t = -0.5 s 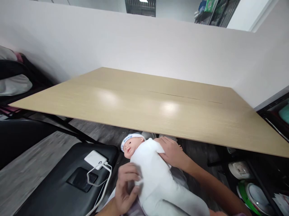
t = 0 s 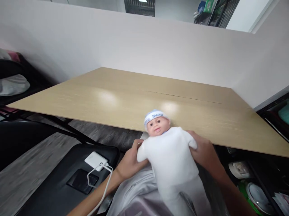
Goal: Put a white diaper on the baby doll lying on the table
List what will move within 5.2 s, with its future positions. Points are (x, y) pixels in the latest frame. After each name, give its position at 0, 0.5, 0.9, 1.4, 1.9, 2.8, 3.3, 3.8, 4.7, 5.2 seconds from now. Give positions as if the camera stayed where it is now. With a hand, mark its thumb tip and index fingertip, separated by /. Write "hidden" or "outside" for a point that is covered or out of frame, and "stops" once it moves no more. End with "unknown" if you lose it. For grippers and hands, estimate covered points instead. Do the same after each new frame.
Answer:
baby doll in white outfit: (175, 171) (179, 137) (175, 127) (170, 104) (171, 95) (172, 90) stops
white diaper with orange print: hidden hidden hidden hidden hidden hidden (168, 149) (170, 154) (170, 143) (171, 143)
left hand: (148, 157)/(145, 145) (161, 125)/(156, 118) (157, 115)/(152, 110) (156, 97)/(151, 93) (153, 91)/(151, 86) (165, 113)/(169, 109) (162, 146)/(160, 149) (171, 148)/(172, 150) (167, 146)/(167, 145) (167, 148)/(165, 146)
right hand: (188, 144)/(182, 134) (197, 130)/(200, 128) (193, 122)/(193, 119) (185, 102)/(186, 101) (185, 95)/(186, 92) (182, 111)/(182, 105) (179, 146)/(179, 151) (176, 152)/(175, 152) (180, 150)/(180, 145) (167, 135)/(166, 125)

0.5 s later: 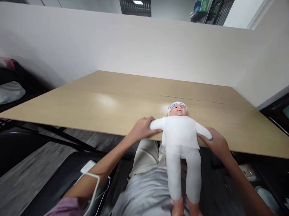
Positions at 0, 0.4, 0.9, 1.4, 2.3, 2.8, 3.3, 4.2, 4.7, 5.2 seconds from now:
baby doll in white outfit: (181, 143) (175, 131) (169, 107) (170, 97) (170, 93) stops
white diaper with orange print: hidden hidden hidden hidden hidden (169, 155) (172, 162) (171, 150) (171, 150) (171, 140)
left hand: (161, 131)/(155, 123) (156, 120)/(151, 115) (154, 100)/(149, 96) (151, 94)/(149, 90) (165, 118)/(168, 113) (163, 154)/(161, 156) (173, 156)/(173, 157) (168, 155)/(168, 152) (168, 156)/(166, 154) (151, 127)/(150, 123)
right hand: (200, 134)/(202, 132) (195, 125)/(194, 122) (185, 104)/(186, 103) (185, 97)/(186, 94) (183, 115)/(182, 108) (181, 152)/(181, 157) (178, 160)/(177, 160) (182, 158)/(182, 152) (167, 142)/(166, 131) (164, 134)/(163, 125)

